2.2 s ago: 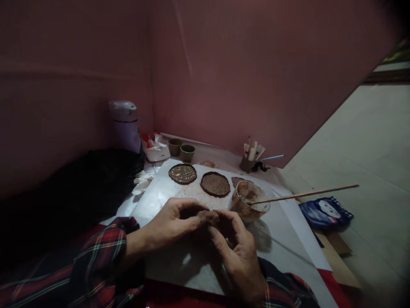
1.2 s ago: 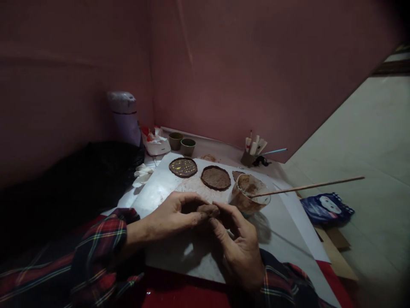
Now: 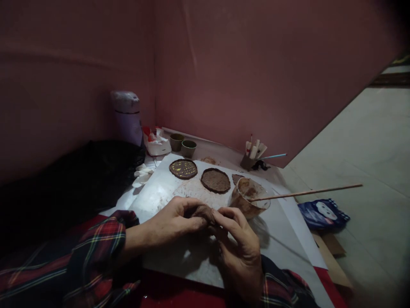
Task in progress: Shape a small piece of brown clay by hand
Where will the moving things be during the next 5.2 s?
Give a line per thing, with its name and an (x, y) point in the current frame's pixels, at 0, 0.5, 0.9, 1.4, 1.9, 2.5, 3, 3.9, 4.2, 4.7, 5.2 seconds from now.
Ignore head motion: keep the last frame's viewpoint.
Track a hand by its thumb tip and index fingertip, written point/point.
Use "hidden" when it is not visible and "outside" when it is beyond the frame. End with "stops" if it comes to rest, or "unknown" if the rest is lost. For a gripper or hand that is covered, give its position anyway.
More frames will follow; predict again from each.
small piece of brown clay: (205, 216) (210, 214) (204, 219) (203, 218) (204, 222) (206, 222) (209, 217) (200, 209) (199, 210) (202, 211) (201, 213)
left hand: (211, 223)/(213, 226) (212, 212)/(219, 212) (214, 221)/(214, 214) (213, 221)/(215, 221) (205, 202)/(216, 211) (212, 220)/(216, 220) (211, 208)/(219, 208) (212, 215)/(211, 206) (210, 215)/(209, 206) (207, 207)/(212, 199) (206, 205)/(212, 202)
right hand: (214, 229)/(210, 214) (218, 227)/(215, 211) (215, 229)/(212, 213) (212, 230)/(208, 219) (216, 225)/(211, 216) (215, 228)/(211, 221) (217, 226)/(218, 206) (211, 232)/(210, 205) (206, 236)/(209, 204) (214, 232)/(212, 204) (206, 235)/(205, 206)

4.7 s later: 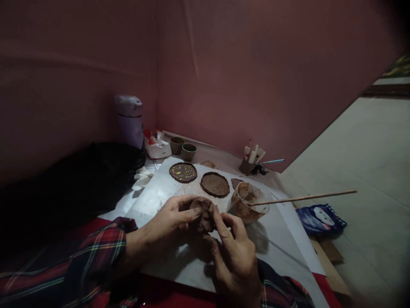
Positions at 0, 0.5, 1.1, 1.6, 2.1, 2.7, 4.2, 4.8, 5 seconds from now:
small piece of brown clay: (202, 215) (202, 216) (208, 226) (207, 228) (202, 226) (203, 225) (200, 212) (211, 215) (214, 218)
left hand: (208, 211)/(213, 203) (206, 209)/(213, 205) (208, 217)/(218, 211) (209, 216)/(217, 217) (205, 213)/(215, 214) (211, 217)/(212, 227) (200, 199)/(208, 203) (209, 214)/(215, 198) (213, 223)/(220, 209)
right hand: (214, 235)/(213, 208) (206, 238)/(205, 209) (215, 238)/(222, 206) (216, 236)/(212, 212) (204, 251)/(214, 214) (220, 240)/(220, 216) (222, 235)/(219, 214) (218, 230)/(216, 224) (225, 225)/(221, 222)

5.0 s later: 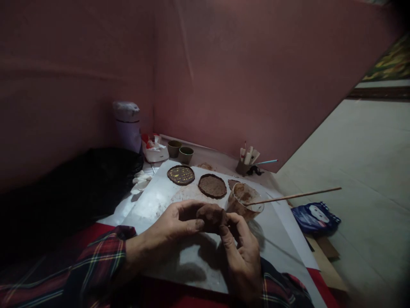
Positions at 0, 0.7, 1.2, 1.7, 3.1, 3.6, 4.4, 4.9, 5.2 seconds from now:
small piece of brown clay: (211, 217) (208, 224) (203, 226) (209, 226) (204, 222) (199, 221) (204, 218) (207, 223) (204, 225)
left hand: (210, 222)/(217, 209) (210, 223)/(213, 215) (209, 219)/(211, 219) (212, 230)/(216, 217) (208, 211)/(208, 211) (206, 215)/(203, 212) (203, 208)/(204, 202) (212, 223)/(208, 223) (212, 220)/(207, 223)
right hand: (222, 224)/(218, 221) (217, 232)/(214, 215) (209, 240)/(206, 217) (223, 234)/(217, 208) (221, 234)/(215, 215) (207, 244)/(207, 216) (219, 236)/(216, 214) (222, 231)/(218, 215) (222, 235)/(214, 215)

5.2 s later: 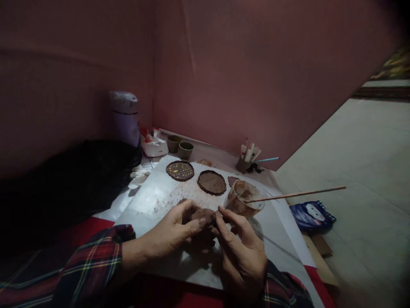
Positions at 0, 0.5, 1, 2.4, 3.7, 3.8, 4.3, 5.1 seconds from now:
left hand: (212, 217)/(206, 220) (209, 214)/(207, 217) (210, 216)/(211, 208) (212, 225)/(209, 224) (204, 209)/(209, 197) (204, 210)/(208, 201) (208, 215)/(207, 215) (206, 213)/(210, 209)
right hand: (222, 233)/(214, 212) (220, 235)/(217, 212) (220, 239)/(215, 211) (211, 241)/(207, 217) (220, 233)/(217, 209) (220, 234)/(217, 209) (214, 251)/(211, 213) (209, 245)/(209, 215)

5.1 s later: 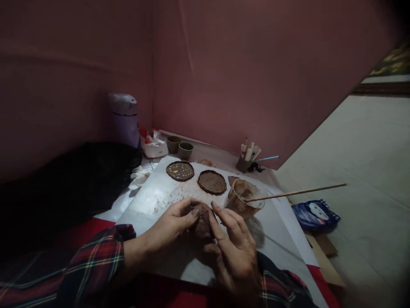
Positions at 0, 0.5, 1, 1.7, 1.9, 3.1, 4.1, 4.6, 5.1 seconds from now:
small piece of brown clay: (202, 221) (199, 215) (195, 216) (194, 217) (194, 216) (198, 218) (199, 221) (199, 221) (205, 218)
left hand: (205, 211)/(209, 208) (203, 204)/(202, 208) (203, 207)/(199, 209) (206, 208)/(201, 207) (205, 209)/(198, 204) (207, 212)/(208, 211) (210, 216)/(209, 221) (204, 205)/(208, 221) (208, 214)/(216, 213)
right hand: (208, 244)/(208, 213) (214, 237)/(209, 212) (201, 249)/(205, 214) (215, 240)/(214, 212) (215, 236)/(210, 216) (205, 243)/(208, 213) (218, 237)/(214, 212) (221, 235)/(215, 211) (213, 229)/(210, 208)

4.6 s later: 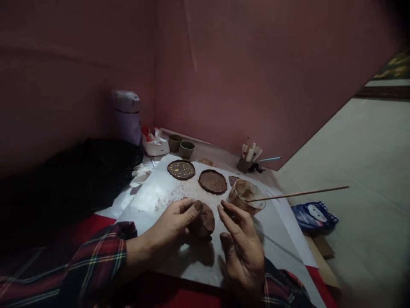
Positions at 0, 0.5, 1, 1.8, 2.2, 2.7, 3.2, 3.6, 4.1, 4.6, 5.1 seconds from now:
small piece of brown clay: (201, 220) (207, 217) (208, 230) (207, 232) (212, 228) (207, 229) (207, 226) (206, 227) (205, 230) (204, 234) (202, 238)
left hand: (207, 204)/(210, 219) (210, 213)/(218, 212) (218, 232)/(223, 224) (211, 236)/(215, 233) (215, 232)/(216, 212) (212, 235)/(215, 227) (208, 230)/(217, 222) (201, 230)/(206, 230) (193, 197)/(193, 186) (198, 206)/(202, 200) (200, 209)/(203, 204)
right hand: (223, 234)/(217, 210) (214, 228)/(212, 207) (219, 226)/(213, 205) (213, 226)/(209, 224) (224, 221)/(217, 222) (217, 225)/(214, 230) (216, 230)/(214, 219) (212, 231)/(208, 224) unknown

